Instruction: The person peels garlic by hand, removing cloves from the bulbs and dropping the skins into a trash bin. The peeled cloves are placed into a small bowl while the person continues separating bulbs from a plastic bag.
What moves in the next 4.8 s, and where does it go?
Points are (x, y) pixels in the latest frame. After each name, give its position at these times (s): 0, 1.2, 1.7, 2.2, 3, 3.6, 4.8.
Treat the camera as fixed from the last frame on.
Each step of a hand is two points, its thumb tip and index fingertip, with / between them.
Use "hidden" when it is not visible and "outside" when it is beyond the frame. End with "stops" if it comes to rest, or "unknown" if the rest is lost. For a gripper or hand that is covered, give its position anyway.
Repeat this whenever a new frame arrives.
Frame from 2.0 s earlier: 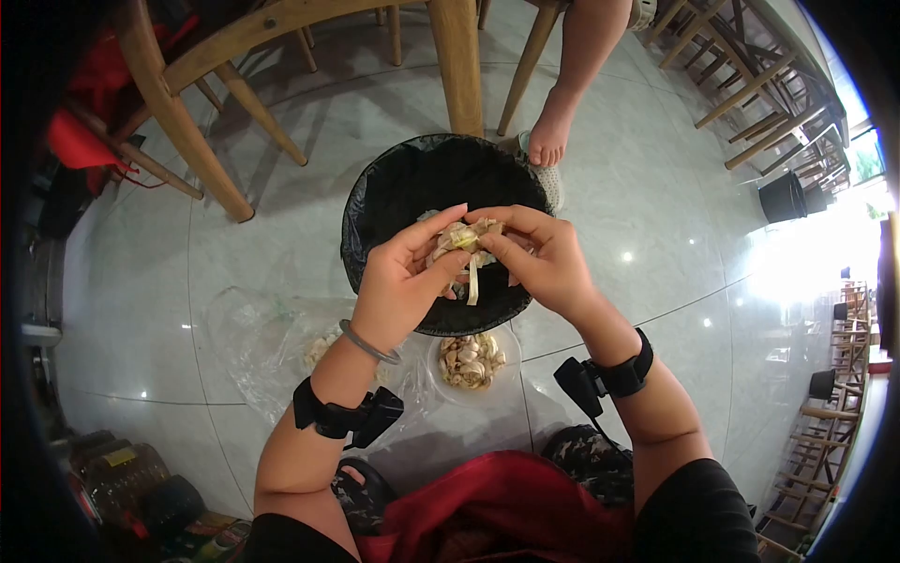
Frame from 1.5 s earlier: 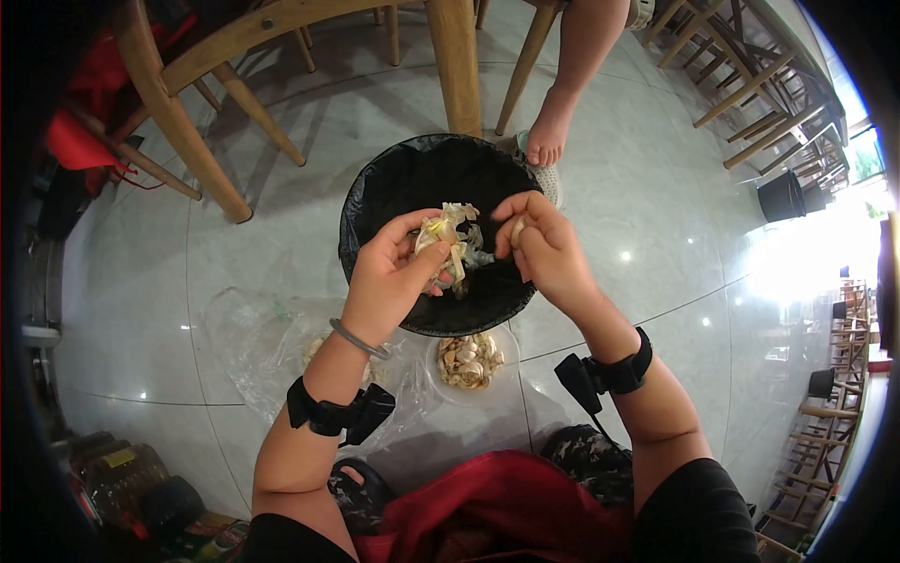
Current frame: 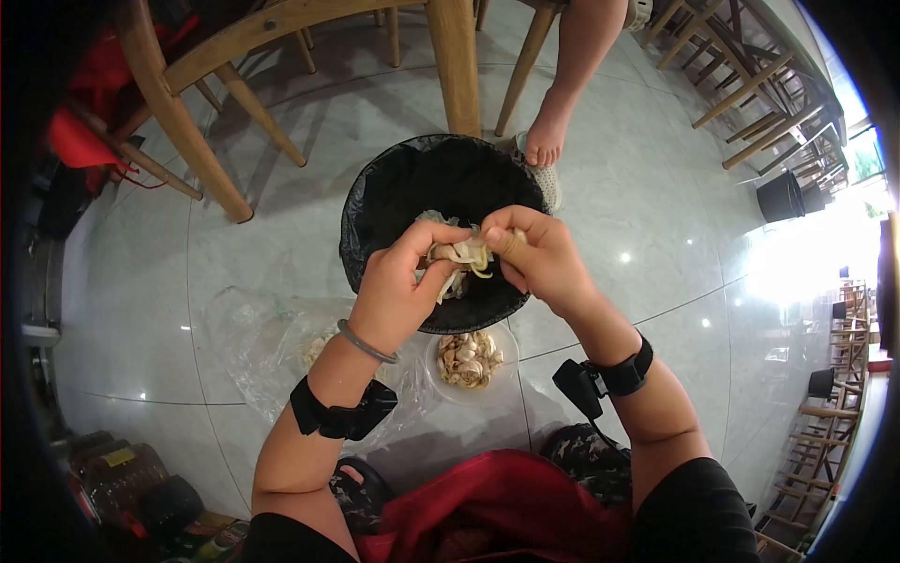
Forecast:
partly peeled garlic bulb: (463, 255) (447, 254) (444, 254) (439, 260) (448, 252) (488, 213) (482, 236)
left hand: (454, 260)/(460, 238) (445, 243)/(436, 225) (441, 241)/(451, 237) (420, 250)/(446, 249) (407, 222)/(440, 233) (380, 212)/(406, 217) (414, 226)/(426, 214)
right hand: (487, 229)/(482, 235) (441, 251)/(461, 269) (462, 251)/(467, 269) (458, 260)/(463, 276) (474, 224)/(451, 258) (496, 196)/(488, 216) (459, 236)/(455, 235)

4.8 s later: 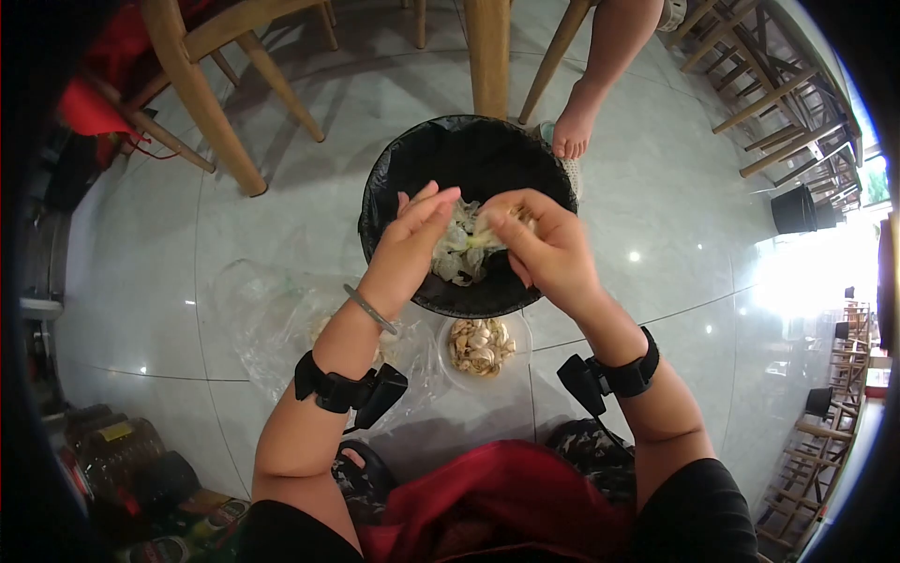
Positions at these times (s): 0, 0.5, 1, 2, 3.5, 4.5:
whole white garlic bulb: hidden hidden hidden (290, 235) (341, 372) (346, 241)
clear plastic bag of garlic: (316, 341) (316, 341) (345, 351) (345, 330) (354, 358) (342, 332)
left hand: (443, 205)/(454, 194) (344, 226)/(352, 255) (339, 346)/(344, 328) (295, 263)/(316, 207) (364, 370)/(367, 365) (361, 248)/(369, 208)
right hand: (492, 217)/(486, 216) (472, 370)/(470, 359) (472, 357)/(468, 342) (435, 302)/(420, 279) (393, 357)/(388, 332) (413, 293)/(414, 225)

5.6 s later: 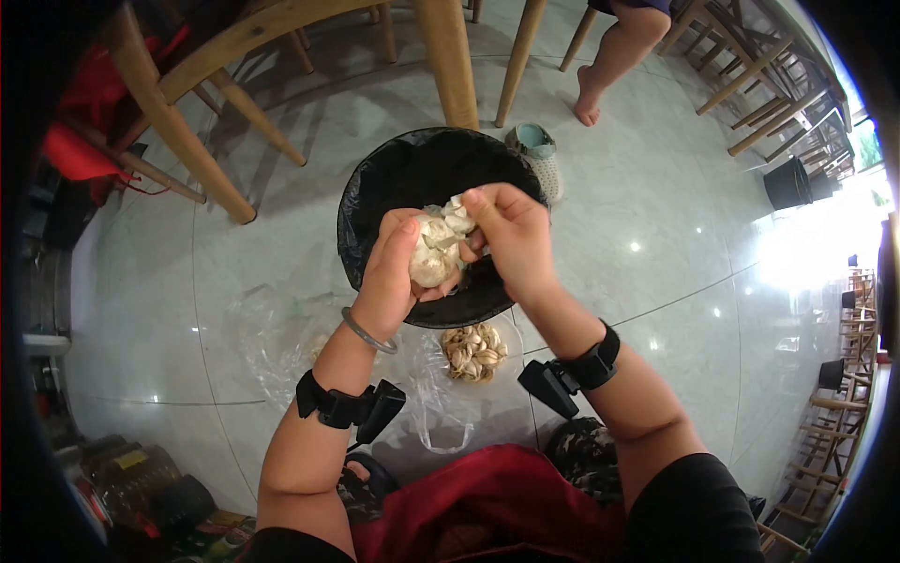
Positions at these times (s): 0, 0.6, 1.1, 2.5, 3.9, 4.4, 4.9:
whole white garlic bulb: (436, 251) (413, 260) (430, 250) (434, 237) (447, 220) (438, 239) (423, 252)
left hand: (404, 213)/(436, 223) (409, 228)/(435, 231) (409, 211)/(432, 220) (440, 218)/(440, 211) (424, 195)/(440, 187) (425, 203)/(442, 206) (409, 201)/(438, 217)
right hand: (466, 193)/(462, 205) (469, 217)/(465, 194) (411, 256)/(425, 208) (443, 253)/(443, 216) (457, 232)/(461, 198) (429, 271)/(453, 229) (432, 286)/(444, 238)

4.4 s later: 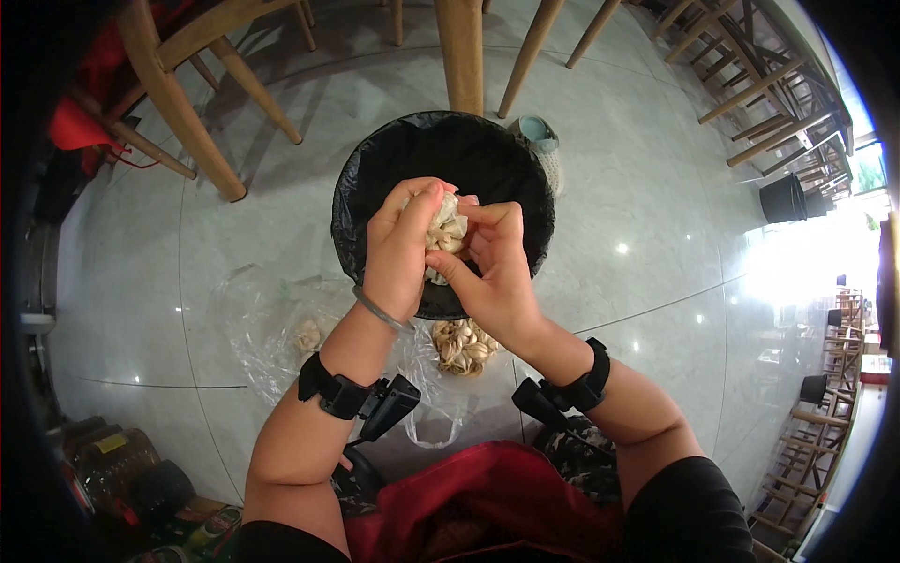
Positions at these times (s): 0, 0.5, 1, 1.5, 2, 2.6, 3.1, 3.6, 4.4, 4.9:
whole white garlic bulb: (444, 225) (428, 238) (457, 226) (444, 221) (442, 233) (472, 210) (464, 227) (457, 219) (466, 210) (456, 216)
left hand: (434, 185)/(451, 190) (415, 184)/(445, 202) (402, 190)/(420, 189) (461, 197)/(467, 191) (408, 175)/(440, 182) (423, 184)/(436, 173) (450, 198)/(465, 185) (438, 197)/(453, 177) (407, 204)/(405, 196) (455, 196)/(468, 178)
right hand: (432, 259)/(461, 216) (435, 274)/(452, 224) (487, 217)/(470, 194) (459, 243)/(465, 187) (459, 255)/(463, 202) (488, 215)/(488, 166) (468, 235)/(485, 172) (466, 236)/(477, 175) (479, 233)/(479, 166) (450, 249)/(482, 197)

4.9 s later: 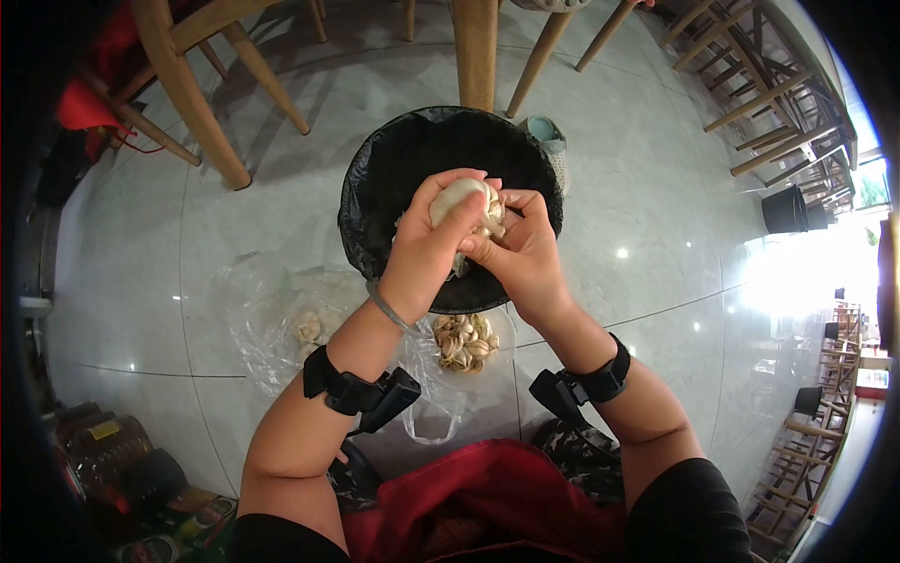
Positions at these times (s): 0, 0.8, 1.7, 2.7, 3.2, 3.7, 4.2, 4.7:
whole white garlic bulb: (468, 210) (454, 235) (470, 208) (476, 199) (483, 198) (466, 210) (448, 214) (469, 237)
left hand: (469, 188)/(481, 172) (431, 191)/(465, 196) (457, 186)/(465, 177) (433, 205)/(427, 178) (481, 240)/(467, 168) (476, 230)/(468, 174) (463, 248)/(458, 173) (487, 263)/(488, 190)
right hand: (461, 242)/(494, 192) (458, 239)/(465, 190) (483, 217)/(488, 168) (474, 223)/(497, 175) (487, 204)/(509, 179) (504, 198)/(506, 204) (487, 198)/(481, 189) (469, 225)/(483, 214)

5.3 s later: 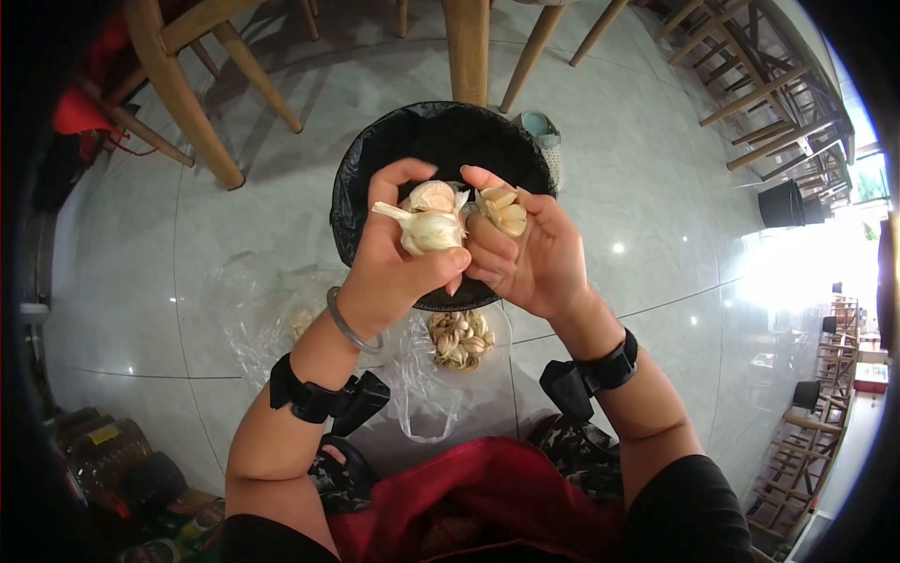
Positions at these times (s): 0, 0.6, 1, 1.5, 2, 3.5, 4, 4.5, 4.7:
whole white garlic bulb: (432, 221) (464, 238) (448, 233) (442, 218) (456, 240) (437, 212) (453, 233) (446, 232) (454, 251)
left hand: (459, 258)/(441, 177) (474, 258)/(450, 168) (478, 253)/(451, 168) (453, 242)/(455, 184) (477, 261)/(481, 208) (449, 232)/(434, 180) (467, 263)/(464, 195) (469, 258)/(466, 194) (465, 268)/(472, 216)
right hand: (521, 187)/(464, 167) (456, 238)/(460, 199) (505, 191)/(463, 196) (460, 225)/(457, 191) (498, 196)/(465, 209) (521, 221)/(508, 202) (457, 260)/(471, 217) (474, 242)/(476, 221) (505, 215)/(510, 216)

